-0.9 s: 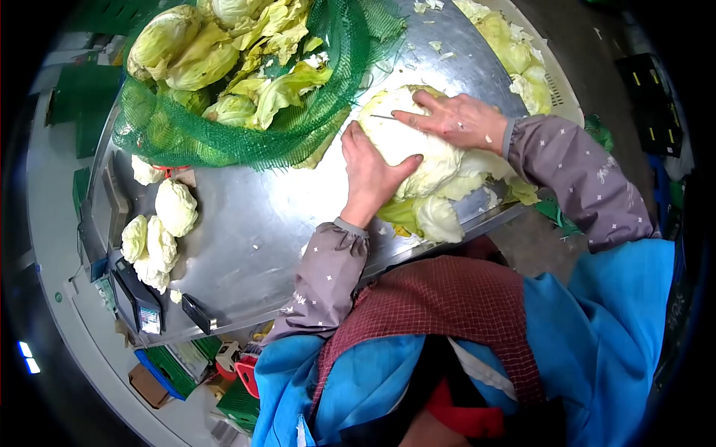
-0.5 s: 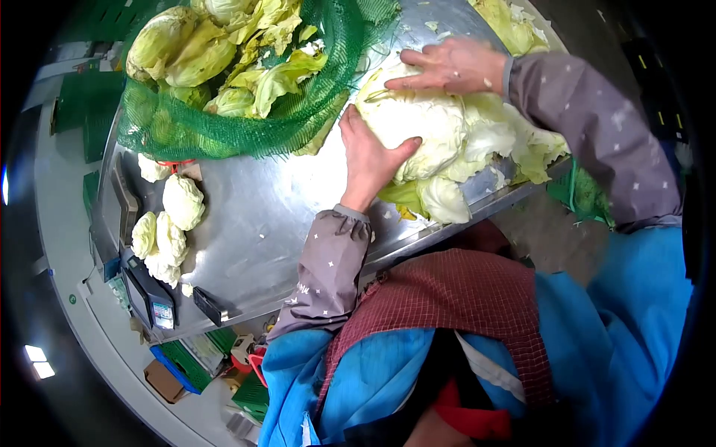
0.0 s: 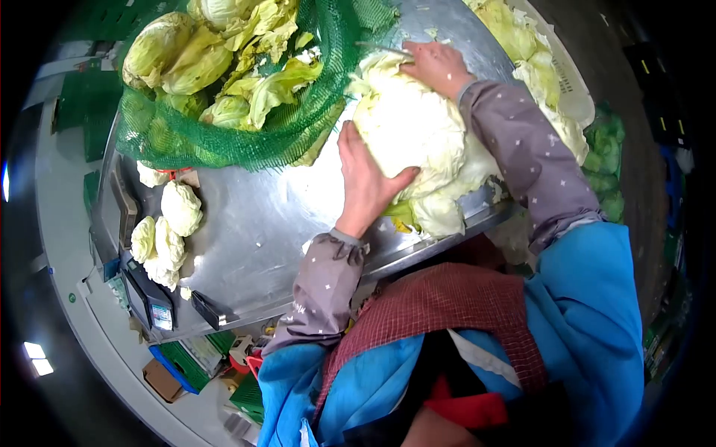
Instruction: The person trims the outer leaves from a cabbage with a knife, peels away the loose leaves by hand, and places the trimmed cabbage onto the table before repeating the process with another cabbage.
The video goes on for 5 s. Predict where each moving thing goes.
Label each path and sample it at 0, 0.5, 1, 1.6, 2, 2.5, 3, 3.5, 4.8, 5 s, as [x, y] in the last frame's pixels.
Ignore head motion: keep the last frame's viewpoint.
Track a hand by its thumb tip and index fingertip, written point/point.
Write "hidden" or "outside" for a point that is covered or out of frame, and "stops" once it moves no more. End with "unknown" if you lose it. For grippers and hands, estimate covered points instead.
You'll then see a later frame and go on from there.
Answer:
large pale cabbage head: [409, 134] [414, 135] [407, 132] [406, 131] [410, 130] [410, 135] [408, 133] [397, 139] [317, 233] [328, 232]
small metal knife: [394, 51] [506, 125] [419, 104] [402, 96] [411, 56] [430, 101] [461, 74] [445, 66] [354, 153] [342, 186]
pile of loose cabbage leaves: [450, 192] [456, 185] [446, 186] [446, 186] [446, 186] [446, 186] [446, 186] [446, 186] [361, 137] [363, 131]
left hand: [410, 167]/[346, 123] [430, 158]/[360, 109] [422, 157]/[355, 113] [420, 154]/[356, 109] [416, 166]/[352, 117] [417, 162]/[355, 114] [415, 167]/[352, 120] [401, 176]/[335, 130] [293, 255]/[280, 235] [304, 242]/[290, 233]
right hand: [404, 72]/[407, 55] [494, 146]/[504, 139] [453, 127]/[430, 102] [439, 98]/[406, 85] [422, 70]/[418, 51] [434, 115]/[443, 87] [452, 106]/[455, 86] [441, 111]/[446, 78] [368, 175]/[356, 156] [368, 179]/[346, 161]

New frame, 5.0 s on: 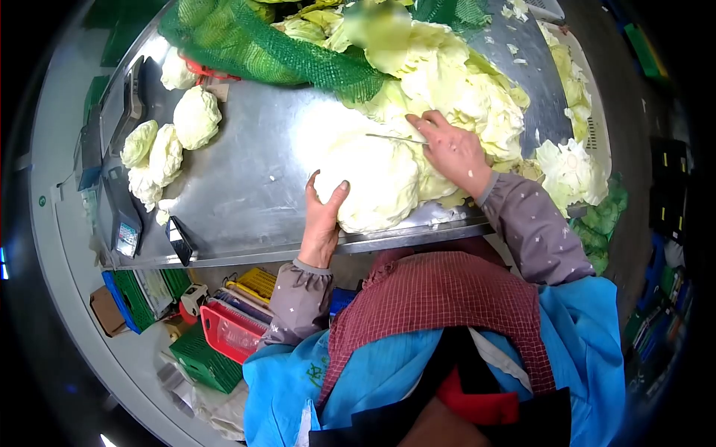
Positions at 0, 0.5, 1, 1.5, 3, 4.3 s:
large pale cabbage head: [367, 182] [405, 176] [439, 177] [455, 160] [467, 163] [458, 185]
small metal knife: [403, 140] [455, 106] [501, 79] [508, 121] [492, 153] [535, 93]
pile of loose cabbage leaves: [453, 95] [568, 88] [582, 109] stops
small cabbage leaf scrap: hidden hidden [498, 99] [422, 95] stops
pale cabbage leaf: hidden hidden hidden hidden [487, 140] [498, 120]
left hand: [343, 183]/[320, 173] [398, 193]/[360, 152] [434, 209]/[413, 150] [437, 207]/[427, 156] [460, 170]/[423, 150] [429, 196]/[412, 169]
right hand: [431, 142]/[417, 118] [466, 149]/[464, 100] [498, 106]/[504, 86] [490, 149]/[482, 128] [517, 193]/[506, 156] [524, 118]/[531, 113]

